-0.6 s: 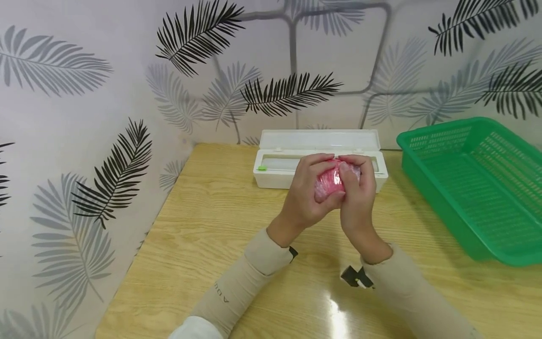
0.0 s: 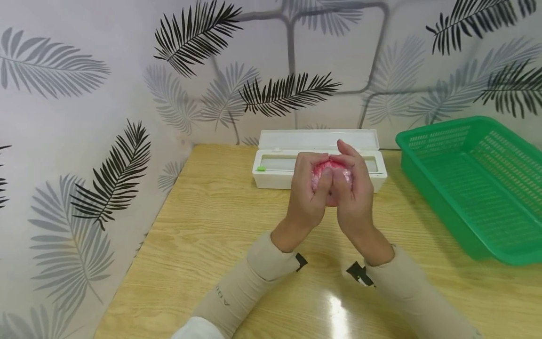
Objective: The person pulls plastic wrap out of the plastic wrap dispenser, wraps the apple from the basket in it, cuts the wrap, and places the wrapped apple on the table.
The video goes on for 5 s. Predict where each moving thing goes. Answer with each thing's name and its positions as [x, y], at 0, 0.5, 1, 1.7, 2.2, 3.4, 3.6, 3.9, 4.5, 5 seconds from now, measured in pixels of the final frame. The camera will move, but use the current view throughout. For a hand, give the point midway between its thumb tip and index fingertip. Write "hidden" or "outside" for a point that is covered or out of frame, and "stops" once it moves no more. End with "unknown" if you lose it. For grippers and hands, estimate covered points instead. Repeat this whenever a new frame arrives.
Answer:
left hand: [328, 166] [331, 166] [342, 183] [336, 169] [322, 164] [338, 188] [330, 177] [328, 167] [333, 173] [338, 182]
right hand: [332, 163] [337, 164] [345, 160] [339, 160] [333, 161] [344, 163] [339, 162] [341, 168] [345, 165] [344, 162]

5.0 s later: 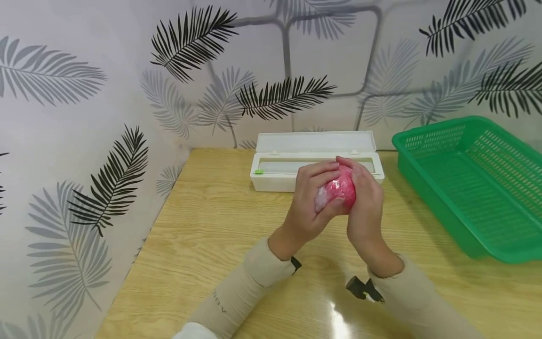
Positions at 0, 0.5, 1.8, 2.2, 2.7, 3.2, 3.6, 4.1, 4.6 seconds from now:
left hand: [335, 184] [322, 171] [334, 184] [328, 171] [329, 171] [340, 190] [340, 190] [328, 174] [329, 175]
right hand: [340, 164] [329, 181] [342, 166] [336, 180] [337, 181] [345, 171] [344, 171] [332, 181] [334, 186]

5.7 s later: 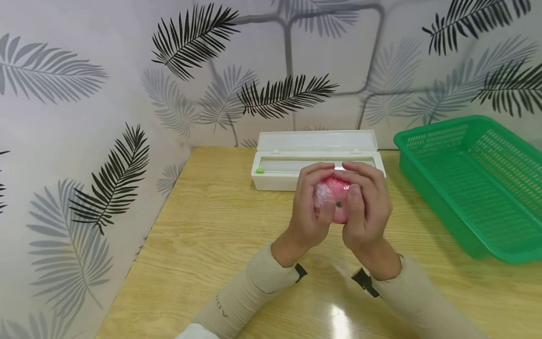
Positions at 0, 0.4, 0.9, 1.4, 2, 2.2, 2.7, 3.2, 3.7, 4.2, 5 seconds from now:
left hand: [330, 183] [334, 194] [336, 190] [327, 170] [327, 171] [328, 175] [331, 173] [335, 194] [334, 191] [326, 178] [323, 175]
right hand: [342, 180] [347, 177] [348, 177] [339, 181] [335, 188] [338, 190] [350, 177] [350, 181] [351, 178] [339, 185] [330, 197]

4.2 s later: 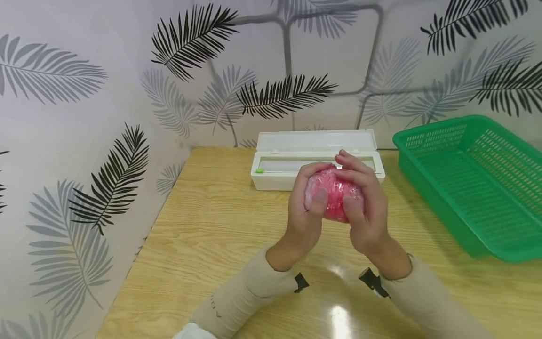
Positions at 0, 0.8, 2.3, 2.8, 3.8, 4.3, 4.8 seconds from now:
red apple in plastic wrap: [335, 196] [330, 196] [337, 204] [334, 201] [337, 199] [343, 204] [338, 202]
left hand: [325, 177] [323, 175] [331, 187] [323, 181] [325, 180] [342, 201] [336, 191]
right hand: [339, 184] [329, 197] [345, 185] [330, 201] [339, 189] [350, 184] [344, 178]

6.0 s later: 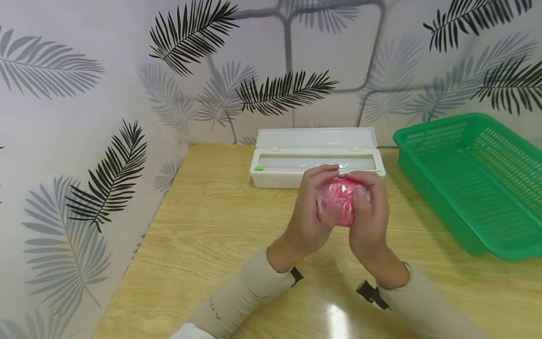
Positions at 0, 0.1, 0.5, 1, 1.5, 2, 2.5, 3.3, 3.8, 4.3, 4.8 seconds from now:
left hand: [337, 187] [339, 195] [349, 206] [344, 192] [335, 180] [337, 179] [337, 189] [341, 195] [334, 183] [340, 185] [336, 198]
right hand: [348, 181] [348, 180] [351, 179] [346, 171] [341, 185] [343, 187] [346, 181] [347, 179] [339, 192] [345, 197] [347, 188]

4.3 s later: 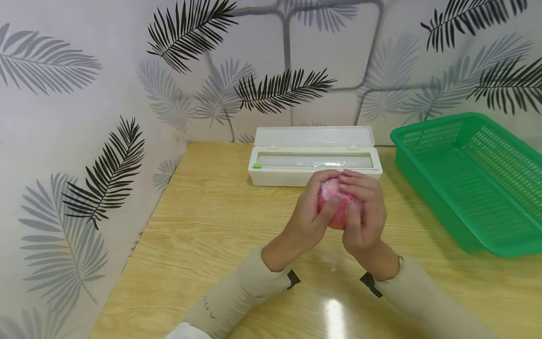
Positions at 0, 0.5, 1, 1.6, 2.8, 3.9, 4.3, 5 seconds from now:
left hand: [338, 183] [334, 195] [338, 200] [335, 194] [326, 186] [324, 180] [324, 179] [320, 196]
right hand: [343, 194] [345, 186] [341, 174] [338, 175] [338, 184] [333, 195] [329, 193] [336, 197]

